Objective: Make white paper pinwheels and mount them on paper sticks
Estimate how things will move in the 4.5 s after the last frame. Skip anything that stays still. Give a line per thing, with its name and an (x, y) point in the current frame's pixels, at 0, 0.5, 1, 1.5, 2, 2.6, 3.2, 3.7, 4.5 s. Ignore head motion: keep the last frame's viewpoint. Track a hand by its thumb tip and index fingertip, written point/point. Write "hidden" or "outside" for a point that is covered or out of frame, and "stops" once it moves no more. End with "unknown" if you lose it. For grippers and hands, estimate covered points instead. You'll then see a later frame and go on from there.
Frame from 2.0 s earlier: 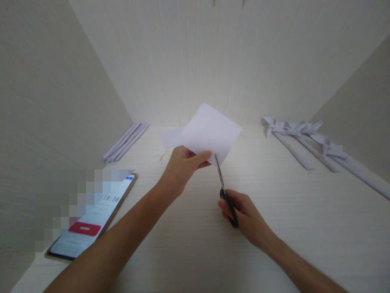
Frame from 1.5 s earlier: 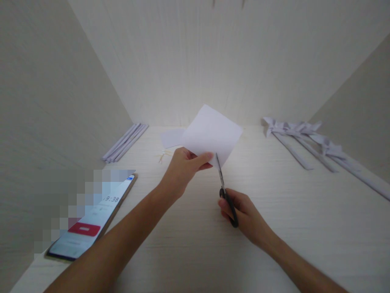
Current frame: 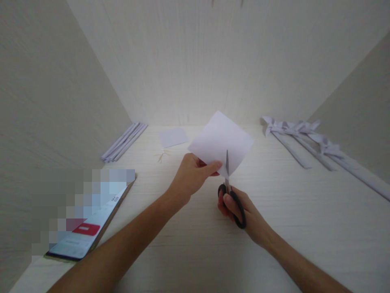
creased white paper square: (222, 142) (221, 142) (220, 143) (219, 143) (219, 142) (219, 143) (219, 143) (217, 145) (229, 155)
left hand: (226, 162)/(224, 164) (225, 162)/(224, 165) (225, 163)/(223, 166) (224, 163)/(222, 165) (224, 163)/(223, 163) (224, 163)/(223, 162) (223, 162)/(223, 161) (205, 144)/(203, 145) (215, 156)/(213, 158)

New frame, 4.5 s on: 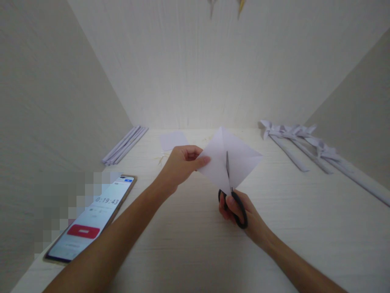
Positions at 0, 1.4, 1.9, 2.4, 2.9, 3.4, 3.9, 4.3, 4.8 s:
creased white paper square: (227, 157) (217, 160) (198, 128) (206, 131) (209, 135) stops
black-handled scissors: (231, 191) (228, 193) (228, 190) (224, 193) stops
left hand: (214, 158)/(211, 160) (203, 167)/(199, 173) (201, 149)/(201, 151) (212, 153)/(210, 154) (215, 156)/(214, 156) stops
right hand: (226, 195)/(227, 214) (221, 199)/(225, 213) (224, 196)/(223, 211) (219, 198)/(223, 211) (216, 200)/(224, 214) stops

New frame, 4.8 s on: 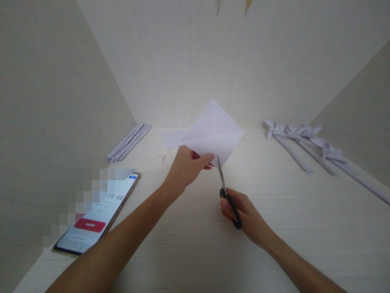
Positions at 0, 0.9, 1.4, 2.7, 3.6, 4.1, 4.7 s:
creased white paper square: (213, 133) (213, 134) (213, 134) (222, 143) (225, 148) stops
left hand: (217, 155)/(215, 157) (217, 155)/(215, 155) (217, 155)/(215, 154) (222, 164)/(222, 159) (224, 168)/(223, 163) stops

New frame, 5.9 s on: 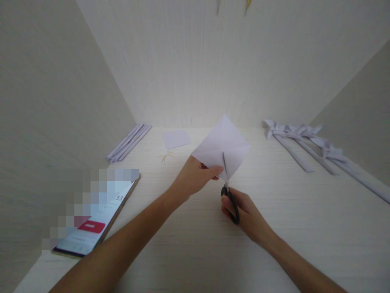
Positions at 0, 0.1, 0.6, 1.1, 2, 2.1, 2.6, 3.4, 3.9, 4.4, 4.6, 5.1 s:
creased white paper square: (222, 147) (222, 147) (222, 148) (222, 148) (216, 143) (219, 143) (224, 153) (203, 130) (208, 134) stops
black-handled scissors: (228, 189) (228, 189) (228, 189) (228, 189) (227, 189) (230, 189) (238, 185) (229, 192) stops
left hand: (224, 169)/(222, 164) (224, 169)/(222, 164) (223, 169)/(223, 163) (223, 169)/(223, 163) (204, 143)/(203, 148) (206, 145)/(206, 149) (225, 166)/(223, 168) (212, 146)/(211, 148) (216, 151)/(218, 152) stops
right hand: (219, 195)/(226, 207) (219, 195)/(226, 207) (219, 195)/(226, 207) (219, 195)/(227, 208) (221, 196)/(228, 208) (223, 194)/(230, 207) (234, 186)/(230, 201) (224, 198)/(227, 208) (221, 199)/(227, 211) stops

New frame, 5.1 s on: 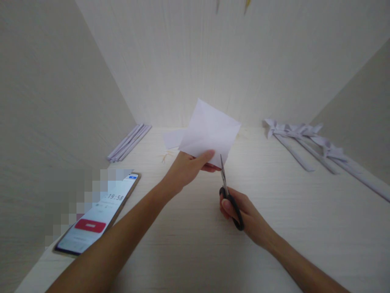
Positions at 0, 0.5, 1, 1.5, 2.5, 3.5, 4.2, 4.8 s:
creased white paper square: (209, 133) (210, 134) (211, 133) (212, 134) (211, 133) (211, 134) (218, 143) (223, 147)
left hand: (217, 151)/(218, 152) (217, 151)/(218, 152) (218, 151)/(218, 153) (217, 152)/(218, 154) (217, 152)/(218, 155) (217, 152)/(218, 155) (221, 160)/(223, 166) (223, 165)/(225, 172)

